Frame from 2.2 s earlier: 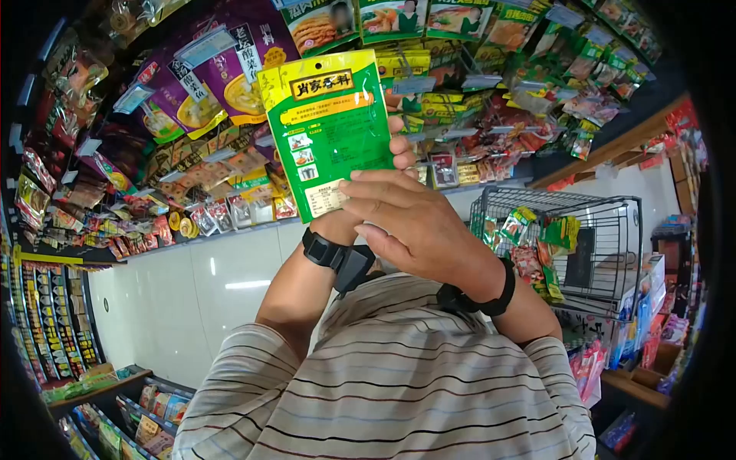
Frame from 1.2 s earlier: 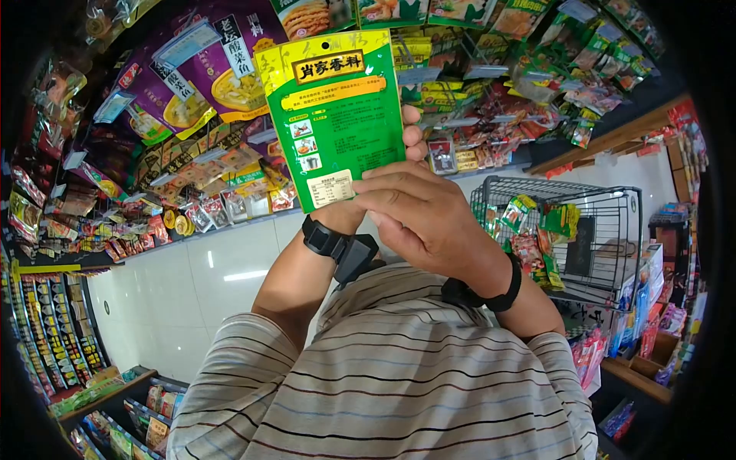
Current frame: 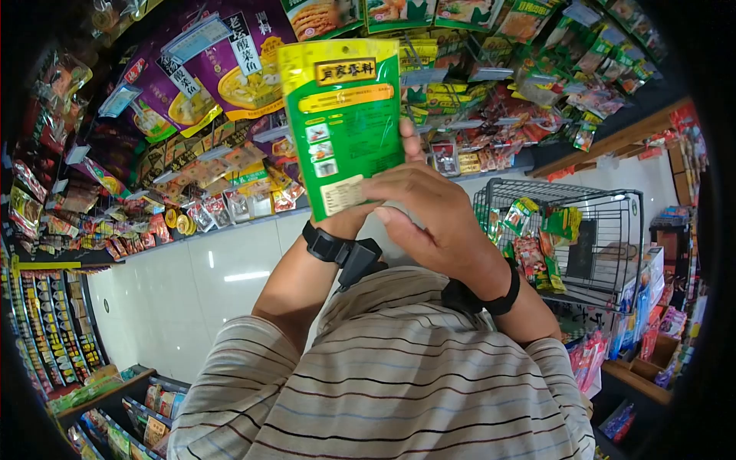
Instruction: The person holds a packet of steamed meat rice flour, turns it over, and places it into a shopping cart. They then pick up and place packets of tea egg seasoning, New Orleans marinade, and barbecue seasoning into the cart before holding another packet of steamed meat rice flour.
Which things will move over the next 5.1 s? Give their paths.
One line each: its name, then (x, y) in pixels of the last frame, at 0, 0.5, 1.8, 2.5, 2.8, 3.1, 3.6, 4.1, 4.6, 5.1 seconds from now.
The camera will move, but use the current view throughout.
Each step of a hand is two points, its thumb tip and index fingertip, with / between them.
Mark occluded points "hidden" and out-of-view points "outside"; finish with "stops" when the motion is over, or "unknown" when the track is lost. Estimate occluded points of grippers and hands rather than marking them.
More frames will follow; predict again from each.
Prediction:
green and yellow steamed meat rice flour packet: (344, 124) (393, 134) (376, 131) (326, 102) (317, 97) (309, 92) (313, 83) (325, 41) (331, 25) (337, 20)
left hand: (362, 113)/(406, 121) (344, 124)/(352, 133) (349, 149)/(354, 138) (300, 112)/(314, 104) (289, 108)/(302, 101) (277, 102)/(289, 94) (280, 91)/(295, 84) (285, 54)/(303, 44) (293, 35)/(311, 26) (296, 31)/(313, 23)
right hand: (384, 214)/(378, 189) (424, 164)/(412, 159) (414, 154)/(400, 151) (398, 80)/(391, 57) outside outside outside outside outside outside

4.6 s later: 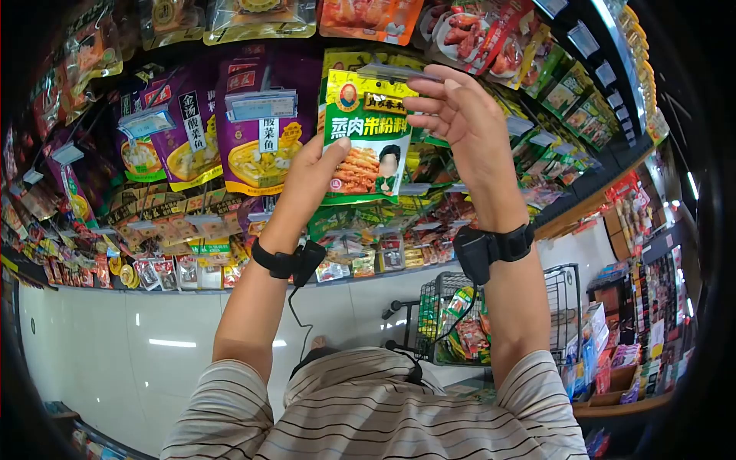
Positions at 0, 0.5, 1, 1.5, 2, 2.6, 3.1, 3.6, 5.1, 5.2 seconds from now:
green and yellow steamed meat rice flour packet: (366, 136) (370, 132) (366, 132) (363, 132) (355, 123) (344, 108) (344, 100) stops
blue and white hinged price tag holder: (397, 74) (398, 73) (399, 74) (399, 77) (393, 91) (377, 78) stops
green and yellow tea egg seasoning packet: hidden hidden hidden hidden hidden hidden hidden (538, 331) (512, 339) (513, 339)
left hand: (346, 141)/(355, 133) (348, 137)/(357, 131) (346, 135)/(357, 131) (344, 132)/(351, 128) (336, 119)/(344, 119) (324, 129)/(321, 132) (334, 156)/(320, 142) (429, 297)/(425, 293) (471, 336)/(459, 338) (472, 336)/(460, 338)
right hand: (455, 81)/(429, 70) (450, 83)/(426, 72) (452, 85)/(427, 73) (452, 85)/(427, 75) (445, 93)/(424, 83) (446, 209)/(424, 198) (478, 283)/(463, 278) (484, 325)/(472, 324) (494, 356)/(492, 357) (496, 355)/(494, 357)

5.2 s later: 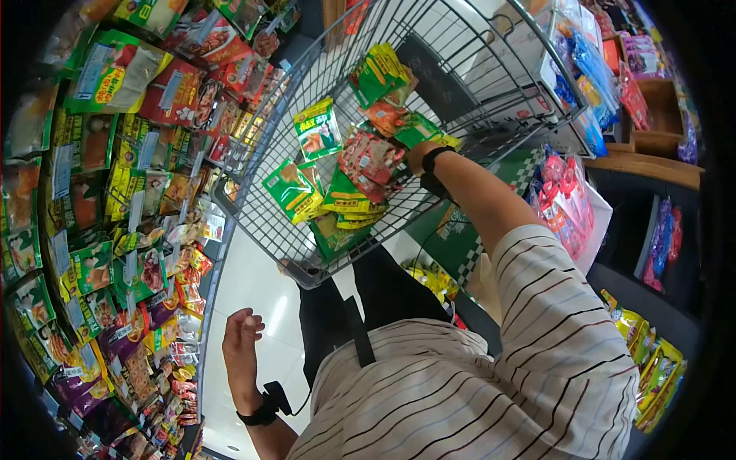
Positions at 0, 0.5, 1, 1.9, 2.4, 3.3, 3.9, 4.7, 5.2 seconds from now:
green and yellow tea egg seasoning packet: (424, 131) (422, 131) (412, 137) (404, 135) (368, 211) (171, 321) (134, 363) (127, 413) (139, 424)
left hand: (249, 317)/(251, 313) (248, 323)/(251, 319) (252, 290)/(255, 281) (307, 218)/(310, 213) (340, 201)/(341, 191) (174, 284)/(183, 265) (154, 339)/(163, 319) (138, 383)/(141, 366) (145, 396)/(144, 380)
right hand: (418, 169)/(421, 168) (409, 166)/(414, 161) (422, 147)/(429, 146) (418, 145)/(422, 142) (360, 183)/(348, 179) (233, 260)/(234, 256) (170, 319)/(174, 315) (139, 365)/(142, 354) (149, 373)/(149, 365)

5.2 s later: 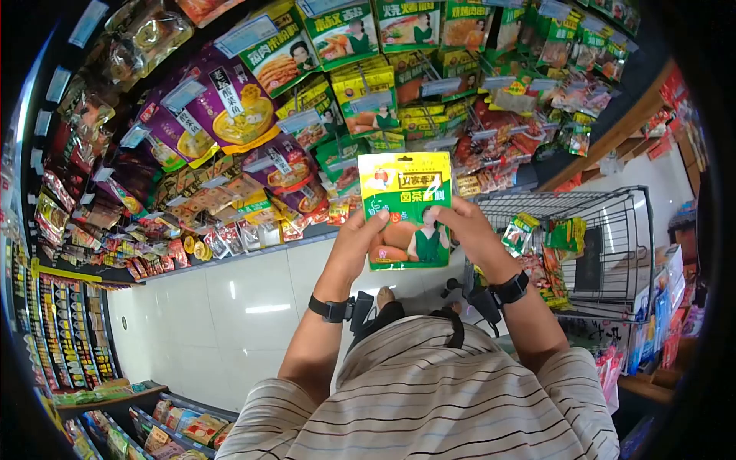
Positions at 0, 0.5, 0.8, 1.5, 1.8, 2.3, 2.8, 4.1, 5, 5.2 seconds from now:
green and yellow tea egg seasoning packet: (406, 210) (403, 218) (412, 220) (428, 225) (445, 225) (455, 226) (427, 231) (357, 230) (363, 199) (370, 192)
left hand: (384, 211)/(393, 205) (381, 220)/(387, 211) (391, 219)/(398, 215) (403, 199)/(404, 193) (417, 194)/(421, 192) (427, 202)/(427, 205) (399, 204)/(406, 202) (332, 204)/(341, 200) (346, 214)/(355, 210) (353, 204)/(362, 203)
right hand: (434, 210)/(425, 208) (432, 218)/(421, 213) (437, 223)/(426, 216) (454, 220)/(444, 222) (468, 217)/(461, 223) (480, 219)/(469, 220) (451, 223)/(442, 226) (378, 218)/(374, 221) (387, 192)/(382, 195) (397, 185)/(388, 188)

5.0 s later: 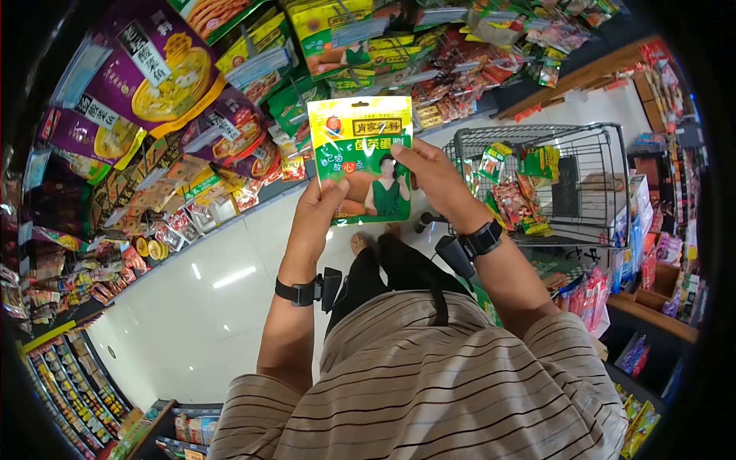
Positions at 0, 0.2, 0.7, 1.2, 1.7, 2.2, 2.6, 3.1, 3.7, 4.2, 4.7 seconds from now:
green and yellow tea egg seasoning packet: (362, 160) (376, 150) (385, 121) (361, 75) (350, 59) (350, 56) (348, 44) (329, 18) (332, 29) (334, 23) (334, 23)
left hand: (344, 183)/(352, 175) (354, 170)/(362, 165) (362, 138)/(363, 134) (343, 91)/(342, 87) (335, 76)/(338, 75) (334, 70)/(341, 73) (334, 55)/(336, 56) (310, 20)/(314, 25) (315, 39)/(310, 42) (319, 81)/(308, 80) (394, 180)/(392, 184)
right hand: (396, 147)/(385, 151) (409, 138)/(394, 141) (418, 97)/(402, 99) (398, 55)/(391, 62) (382, 42)/(382, 50) (381, 37)/(376, 44) (367, 21)/(362, 26) outside (359, 16)/(360, 16) (400, 87)/(393, 86) (446, 169)/(437, 175)

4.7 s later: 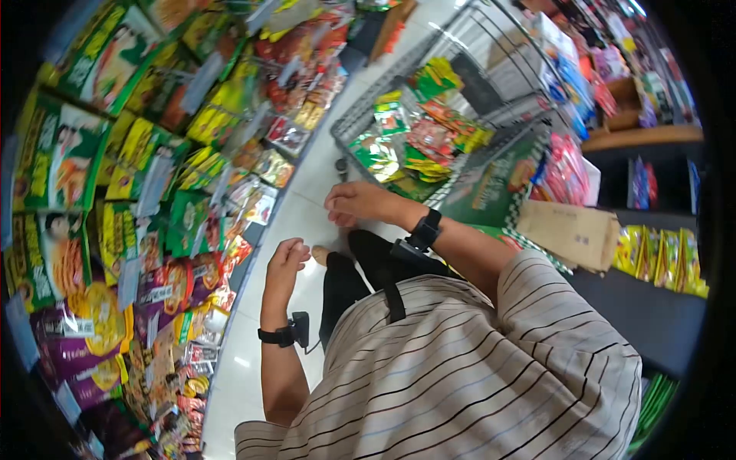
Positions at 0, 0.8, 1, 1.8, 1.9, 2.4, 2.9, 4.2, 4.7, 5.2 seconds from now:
left hand: (298, 244)/(302, 241) (385, 183)/(382, 188) (414, 172)/(408, 180) (433, 171)/(427, 178) (432, 169)/(428, 177) (432, 159)/(428, 167) (428, 157)/(424, 165) stops
right hand: (330, 204)/(329, 211) (461, 74)/(452, 78) (478, 60)/(470, 65) (452, 108)/(449, 112) (450, 101)/(447, 105) (452, 98)/(451, 104) (451, 115)/(449, 120) (452, 85)/(451, 83) (455, 83)/(455, 80) (453, 81)/(450, 77)

